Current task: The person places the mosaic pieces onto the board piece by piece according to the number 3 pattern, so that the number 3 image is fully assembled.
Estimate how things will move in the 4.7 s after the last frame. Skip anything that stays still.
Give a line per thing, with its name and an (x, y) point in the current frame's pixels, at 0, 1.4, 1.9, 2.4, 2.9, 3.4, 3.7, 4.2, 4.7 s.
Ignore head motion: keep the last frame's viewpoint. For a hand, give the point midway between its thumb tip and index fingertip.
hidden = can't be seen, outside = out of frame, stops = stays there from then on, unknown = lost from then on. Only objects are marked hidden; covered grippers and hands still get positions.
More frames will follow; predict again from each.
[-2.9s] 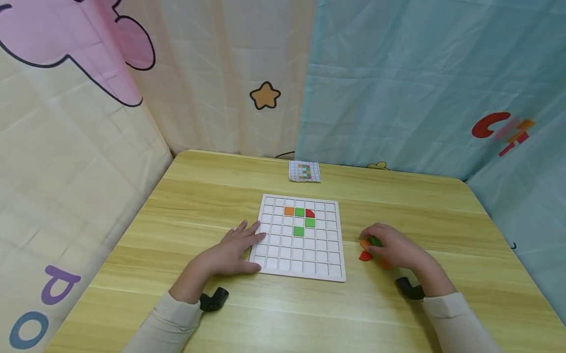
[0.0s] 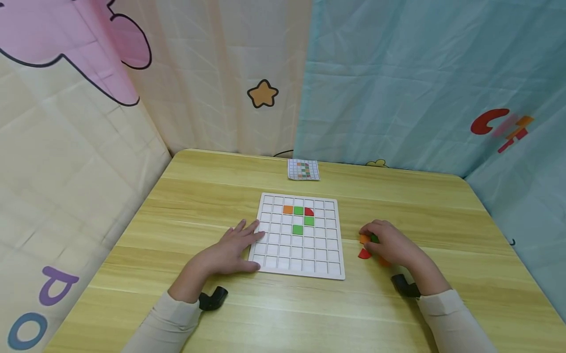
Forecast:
orange square tile: (363, 239) (342, 228) (327, 228) (318, 228) (314, 229) (311, 229) stops
right hand: (362, 241) (338, 231) (323, 231) (314, 231) (310, 231) (306, 231) stops

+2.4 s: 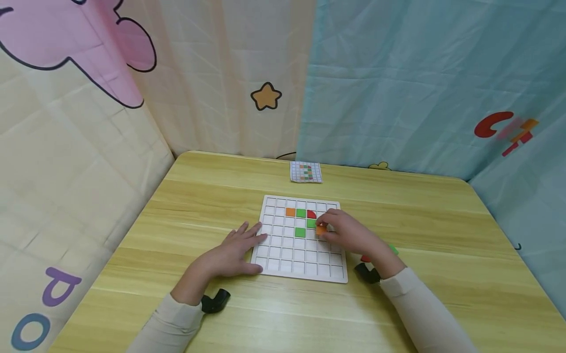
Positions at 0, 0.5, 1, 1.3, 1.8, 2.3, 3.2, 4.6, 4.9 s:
right hand: (316, 233) (313, 233) (309, 233) (307, 233) (306, 234) (307, 235) (307, 235) (360, 235) (369, 237)

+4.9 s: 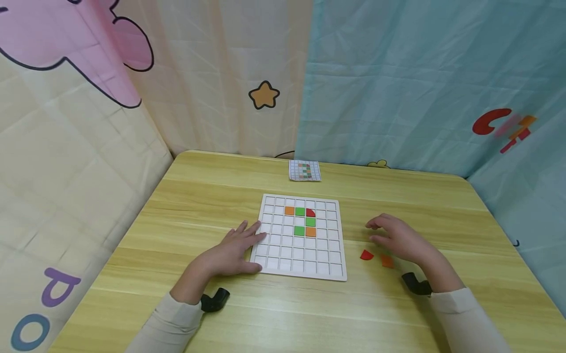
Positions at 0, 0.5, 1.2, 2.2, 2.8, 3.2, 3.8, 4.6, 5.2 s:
green square tile: (379, 240) (379, 240) (377, 239) (377, 240) (375, 240) (375, 240) (374, 239) (356, 240) (333, 236)
right hand: (368, 235) (374, 242) (375, 243) (375, 243) (374, 244) (374, 244) (371, 242) (353, 244) (330, 240)

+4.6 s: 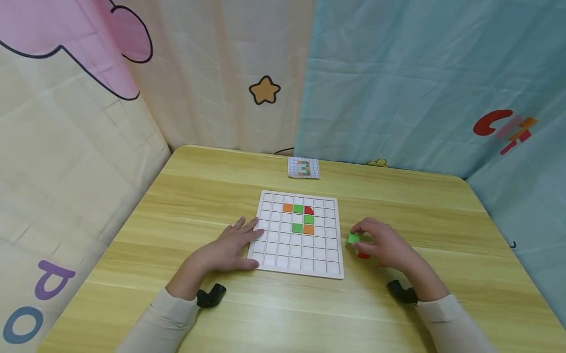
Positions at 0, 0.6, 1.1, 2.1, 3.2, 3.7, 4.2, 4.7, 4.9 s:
green square tile: (354, 238) (331, 234) (323, 230) (309, 238) stops
right hand: (351, 242) (328, 238) (319, 232) (305, 241) (304, 242) (308, 239) (328, 231) (348, 242) (352, 244)

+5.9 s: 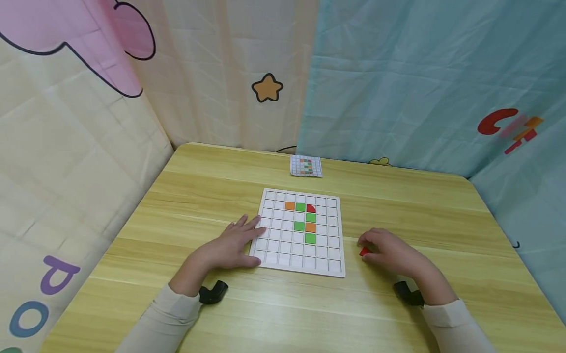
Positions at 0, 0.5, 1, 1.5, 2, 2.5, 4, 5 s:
red quarter-circle tile: (364, 251) (364, 251) (363, 251) (362, 250) (362, 249) (363, 248) (339, 242) (311, 243)
right hand: (359, 254) (359, 254) (360, 254) (359, 253) (360, 253) (360, 252) (333, 246) (306, 248)

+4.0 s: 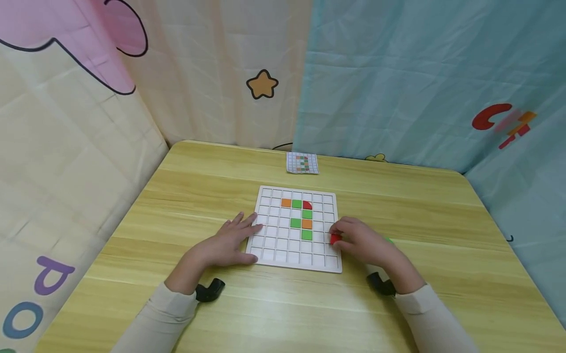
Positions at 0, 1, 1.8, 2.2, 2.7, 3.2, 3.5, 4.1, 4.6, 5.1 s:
red quarter-circle tile: (335, 238) (308, 240) (306, 245) stops
right hand: (330, 243) (302, 245) (301, 249) (301, 250) (301, 250) (302, 249) (302, 250) (302, 248) (319, 235) (333, 233)

